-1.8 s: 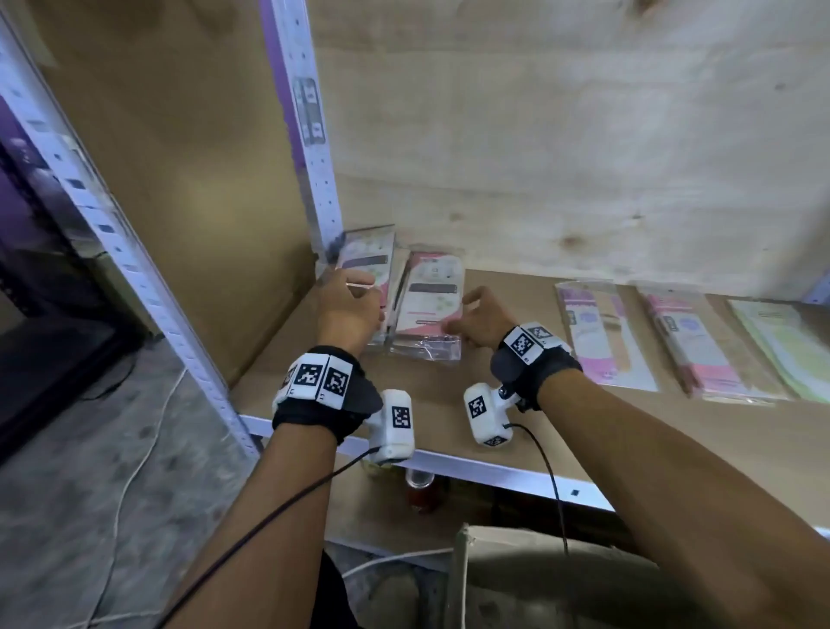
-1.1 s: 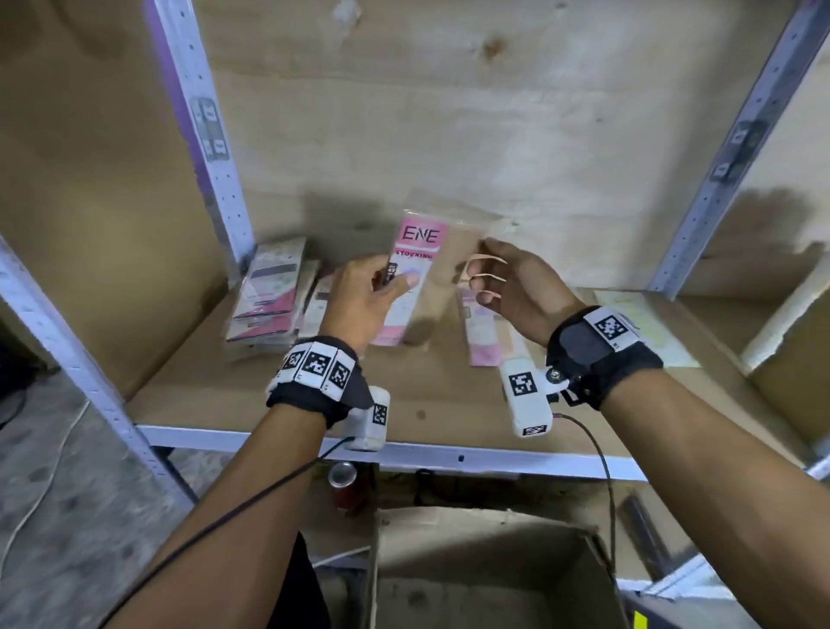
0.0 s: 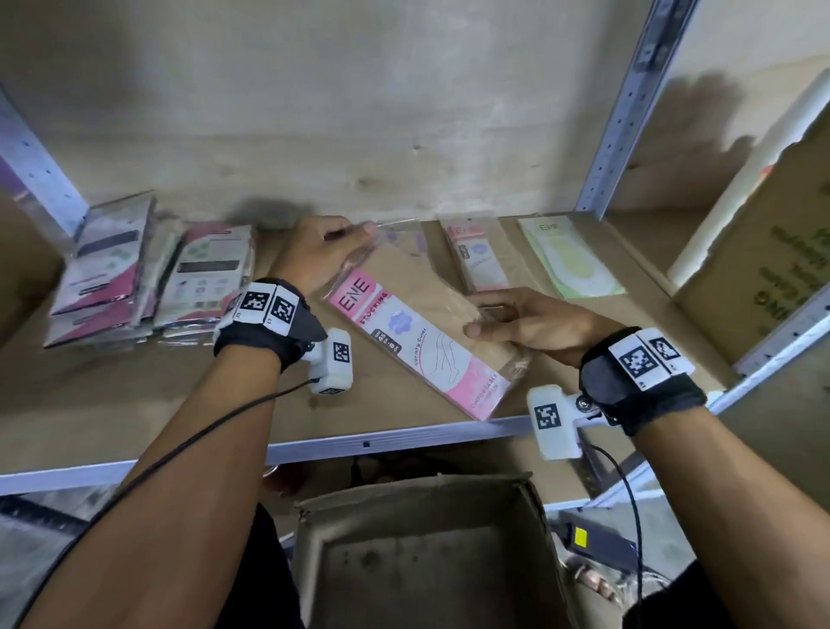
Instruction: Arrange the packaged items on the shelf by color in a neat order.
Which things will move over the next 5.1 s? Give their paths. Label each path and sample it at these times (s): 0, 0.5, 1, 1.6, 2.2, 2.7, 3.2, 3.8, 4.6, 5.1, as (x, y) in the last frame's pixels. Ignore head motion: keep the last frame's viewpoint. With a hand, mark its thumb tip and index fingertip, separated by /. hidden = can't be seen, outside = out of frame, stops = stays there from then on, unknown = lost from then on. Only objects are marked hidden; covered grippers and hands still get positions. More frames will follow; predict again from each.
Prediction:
beige stocking pack with pink label: (425, 331) (416, 348) (433, 326) (446, 256) (392, 235) (406, 238) (448, 243) (489, 244) (495, 260) (488, 251)
left hand: (373, 227)/(364, 257) (366, 254)/(364, 294) (341, 238)/(373, 270) (438, 263)/(440, 260) (385, 246)/(388, 246) (399, 253)/(399, 253) (454, 280)/(455, 271) (493, 280)/(477, 270) (501, 291)/(481, 278) (490, 268)/(459, 262)
right hand: (466, 333)/(449, 310) (463, 354)/(455, 345) (481, 327)/(476, 317) (470, 267)/(484, 271) (458, 286)/(464, 278) (478, 272)/(461, 273) (495, 280)/(491, 281) (523, 275)/(534, 276) (528, 289)/(539, 277) (533, 267)/(540, 252)

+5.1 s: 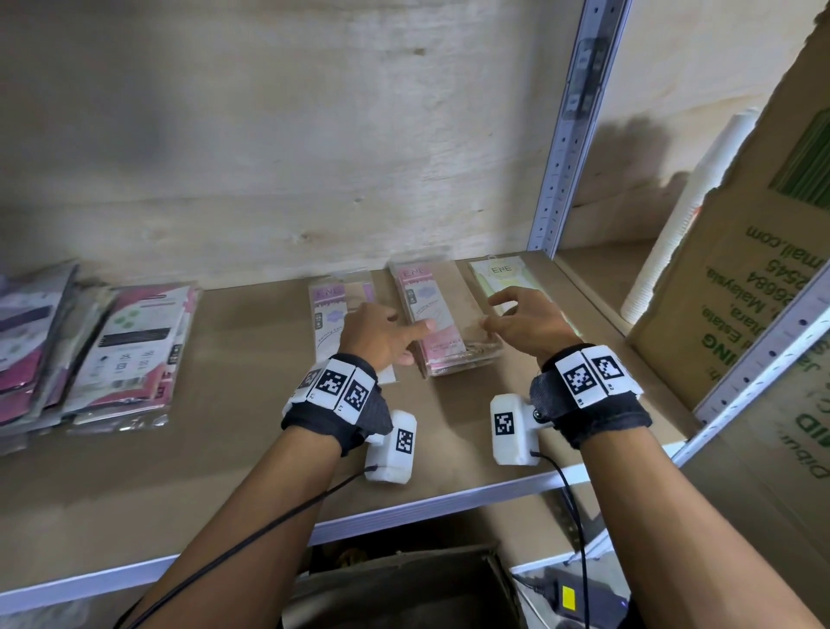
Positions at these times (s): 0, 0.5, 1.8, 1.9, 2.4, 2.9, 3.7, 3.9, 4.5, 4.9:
black stocking pack with pink label: (132, 348) (132, 348) (204, 316) (223, 310) (349, 332) (382, 362) (369, 367) (373, 372) (360, 319) (324, 313)
left hand: (435, 323)/(406, 315) (216, 311)/(216, 327) (135, 294)/(144, 293) (147, 273)/(178, 293) (293, 309)/(300, 301) (298, 286)/(288, 286) (291, 285)/(314, 314) (260, 278)/(284, 323) (359, 381)/(357, 360) (308, 375)/(307, 353)
right hand: (480, 318)/(488, 301) (328, 343)/(324, 344) (248, 347)/(241, 339) (276, 356)/(265, 345) (392, 337)/(402, 316) (439, 372)/(427, 357) (435, 383)/(427, 374) (437, 384)/(432, 378) (386, 352)/(403, 347) (363, 351)/(364, 353)

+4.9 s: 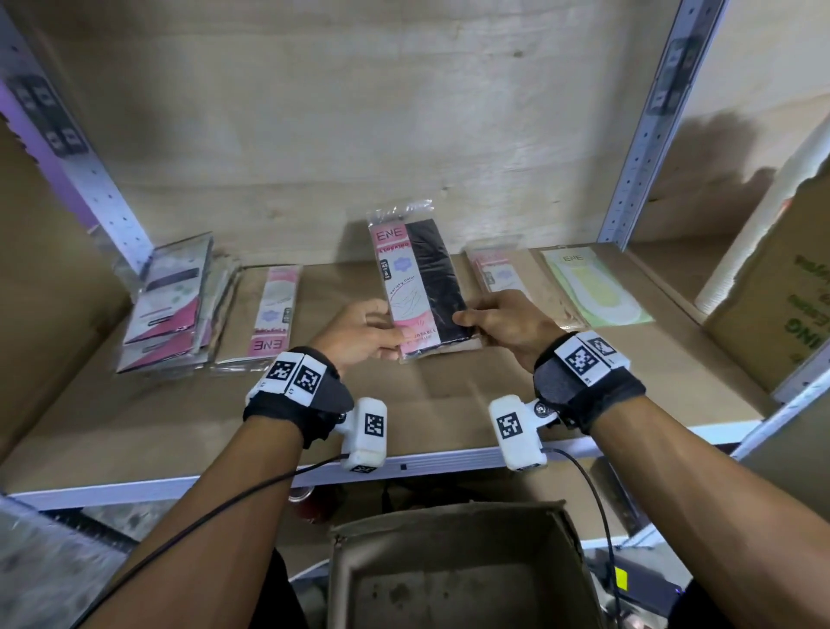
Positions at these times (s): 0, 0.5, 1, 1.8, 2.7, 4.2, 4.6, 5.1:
black stocking pack with pink label: (420, 284) (351, 297) (342, 309) (358, 330) stops
beige stocking pack with pink label: (261, 315) (261, 315) (261, 315) (261, 315) (251, 303) (418, 302) (430, 290) (423, 289)
left hand: (411, 334)/(407, 317) (327, 338)/(325, 335) (326, 343)/(309, 335) (239, 295)/(248, 303) (173, 310)/(185, 323) (346, 262)/(354, 279) (347, 254)/(355, 281) (333, 256)/(340, 287)
right hand: (456, 317)/(456, 320) (376, 331)/(393, 323) (362, 339)/(381, 332) (337, 302)/(344, 313) (261, 309)/(278, 311) (505, 278)/(493, 308) (527, 244)/(517, 282) (519, 259)/(509, 298)

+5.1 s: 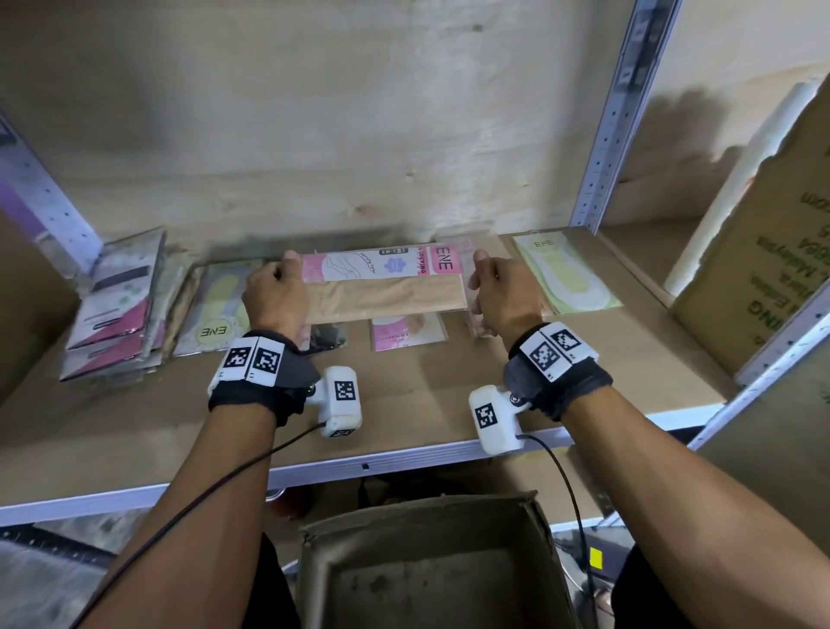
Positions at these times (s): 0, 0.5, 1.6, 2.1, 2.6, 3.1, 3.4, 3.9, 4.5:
beige stocking pack with pink label: (384, 281) (388, 273) (383, 244) (386, 292) (386, 314) (462, 242) (492, 250) (488, 272) (483, 271)
left hand: (287, 249)/(298, 282) (293, 248)/(309, 276) (307, 276)/(316, 272) (349, 267)/(339, 275) (292, 244)/(293, 280) (460, 289)/(457, 285) (478, 288)/(468, 276) (482, 305)/(464, 291) (469, 280)/(455, 289)
right hand: (482, 247)/(472, 288) (486, 240)/(456, 275) (480, 245)/(443, 276) (430, 302)/(421, 297) (458, 311)/(442, 305) (510, 265)/(504, 266) (522, 275)/(535, 264) (525, 294)/(535, 278) (526, 274)/(542, 264)

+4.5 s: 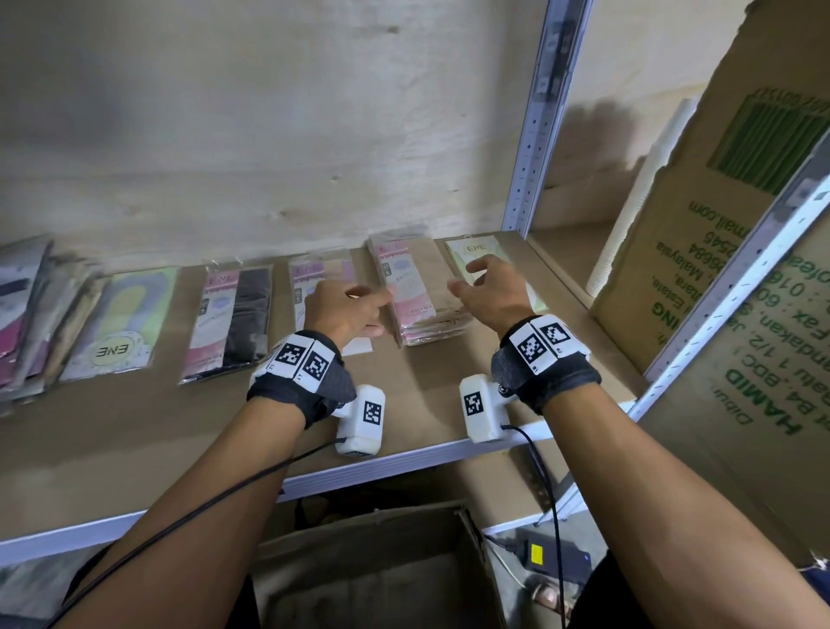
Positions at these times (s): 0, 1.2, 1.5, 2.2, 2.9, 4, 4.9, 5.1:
green pack with gray foot socks: (123, 322) (123, 322) (107, 324) (148, 327) (293, 315) (365, 366) (365, 284) (382, 271)
white and pink pack with dark stripe: (16, 296) (16, 296) outside outside stops
left hand: (394, 288)/(381, 296) outside outside (37, 266)/(39, 263) (210, 255)/(219, 280) (327, 259)/(330, 265) (357, 309)/(355, 297) (374, 306)/(372, 289)
right hand: (451, 280)/(468, 269) (126, 308)/(147, 305) (108, 314)/(157, 306) (158, 311)/(159, 305) (347, 300)/(339, 289) (368, 319)/(403, 346) (397, 296)/(381, 301) (410, 288)/(409, 298)

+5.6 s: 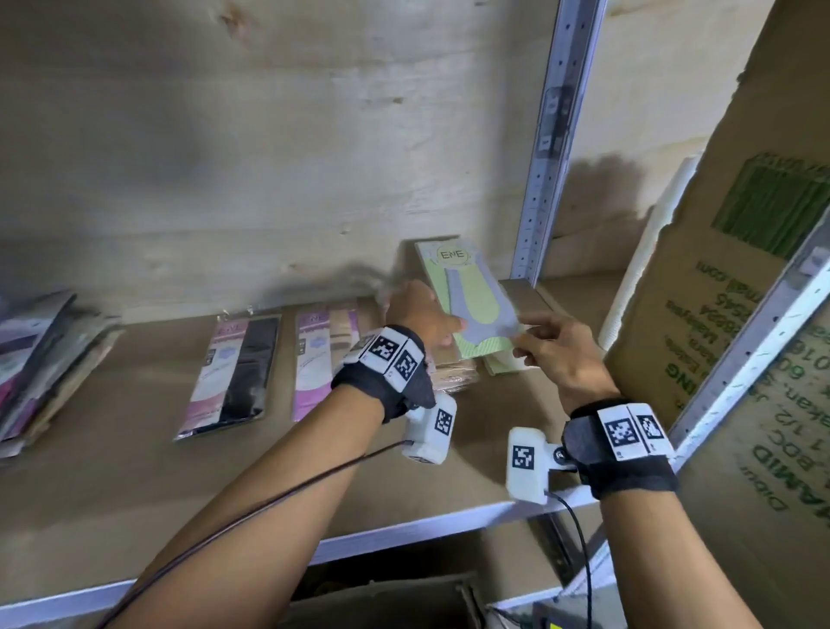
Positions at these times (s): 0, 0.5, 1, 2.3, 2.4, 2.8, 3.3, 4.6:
green pack with gray foot socks: (467, 296) (501, 316) (508, 325) (491, 325) stops
white and pink pack with dark stripe: (23, 344) (23, 344) (23, 344) (23, 344) (23, 344) (23, 344) (23, 344) (153, 322)
left hand: (469, 324)/(445, 318) (493, 335)/(465, 302) (497, 334)/(488, 322) (211, 359)/(213, 359) (208, 360)/(208, 362) (145, 346)/(154, 346) outside (39, 374)/(85, 302)
right hand: (515, 341)/(519, 322) (545, 344)/(551, 333) (543, 345)/(551, 335) (547, 354)/(552, 339) (550, 353)/(556, 337) (410, 331)/(396, 330) (88, 358)/(77, 362) (156, 303)/(163, 279)

